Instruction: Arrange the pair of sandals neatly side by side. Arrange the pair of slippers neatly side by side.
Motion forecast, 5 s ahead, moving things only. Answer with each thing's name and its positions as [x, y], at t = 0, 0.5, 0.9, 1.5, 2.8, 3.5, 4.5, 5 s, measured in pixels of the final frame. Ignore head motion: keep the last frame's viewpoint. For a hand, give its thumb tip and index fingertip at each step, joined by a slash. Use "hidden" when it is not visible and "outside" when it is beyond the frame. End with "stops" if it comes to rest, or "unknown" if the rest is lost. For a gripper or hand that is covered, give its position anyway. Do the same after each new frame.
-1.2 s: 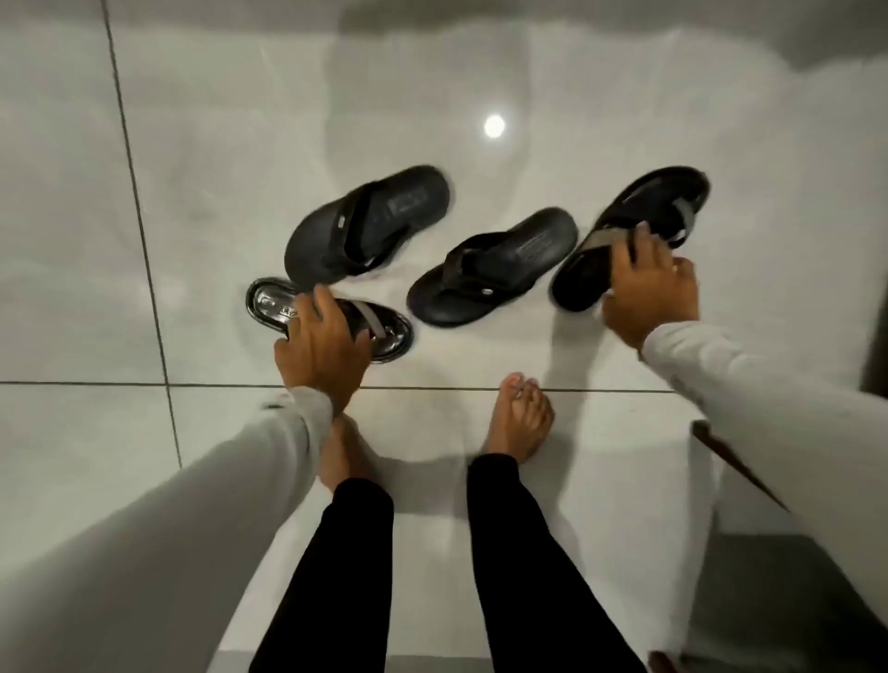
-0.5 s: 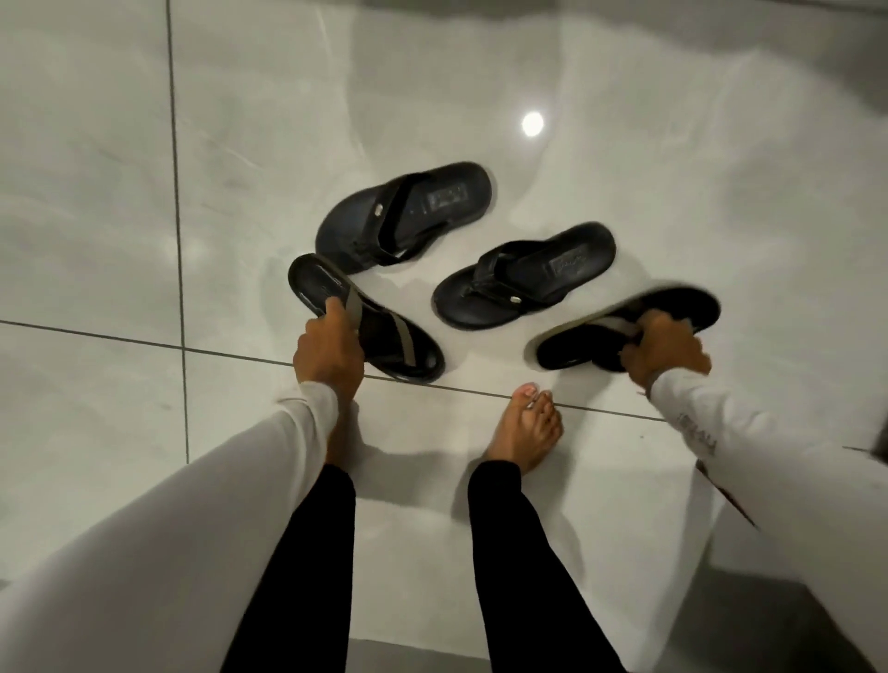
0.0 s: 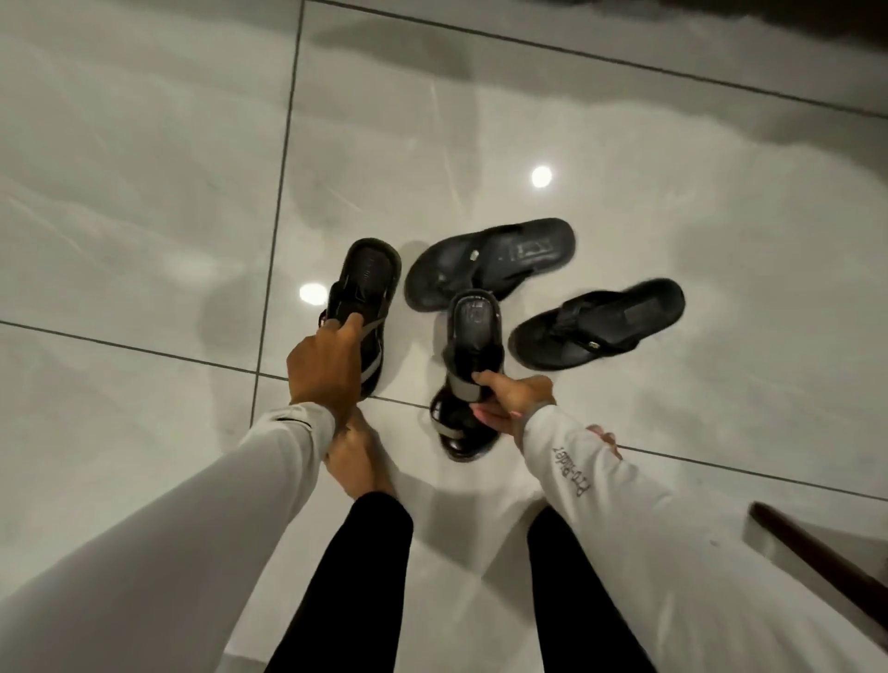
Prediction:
black sandal with grey straps: [361, 316] [291, 277] [300, 283] stops
black sandal with grey straps: [469, 375] [349, 299] [356, 296] stops
black flip-flop slipper: [488, 262] [488, 262] [488, 262] [494, 261] [514, 253] [566, 265] [734, 208] [746, 207]
black flip-flop slipper: [597, 325] [597, 325] [597, 325] [601, 322] [590, 285] [662, 263] outside outside
left hand: [354, 353]/[354, 332] [275, 285]/[281, 281] [291, 304]/[297, 294] [453, 310]/[480, 289] [519, 289]/[521, 282] [590, 304]/[607, 273] [746, 257]/[788, 214] [746, 247]/[793, 206]
right hand: [468, 376]/[485, 389] [330, 280]/[363, 300] [354, 282]/[369, 303] [574, 351]/[605, 327] [567, 328]/[570, 317] [640, 303]/[634, 271] [810, 266]/[829, 189] [816, 257]/[837, 187]

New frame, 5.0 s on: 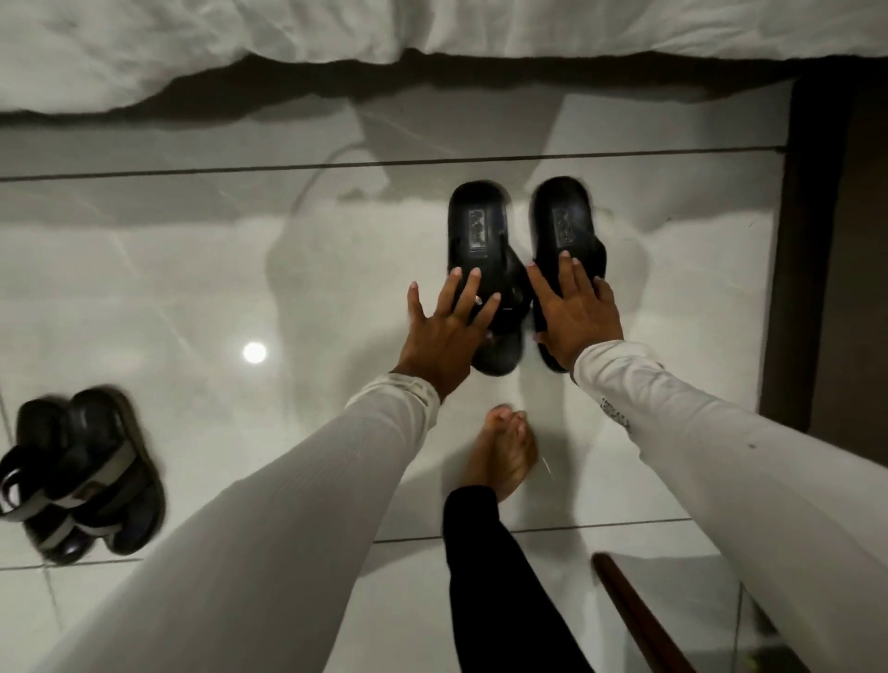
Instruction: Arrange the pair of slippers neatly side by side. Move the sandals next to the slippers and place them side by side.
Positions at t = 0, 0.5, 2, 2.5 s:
black sandal with grey straps: [43, 479] [43, 479] [58, 299] [55, 286]
black sandal with grey straps: [115, 469] [115, 469] [122, 294] [122, 282]
black flip-flop slipper: [566, 272] [437, 329] hidden hidden
left hand: [459, 343]/[493, 291] [132, 499]/[143, 432] [55, 297]/[24, 277] [49, 340]/[26, 268]
right hand: [536, 334]/[535, 258] [242, 458]/[231, 383] [101, 316]/[97, 253] [123, 309]/[91, 246]

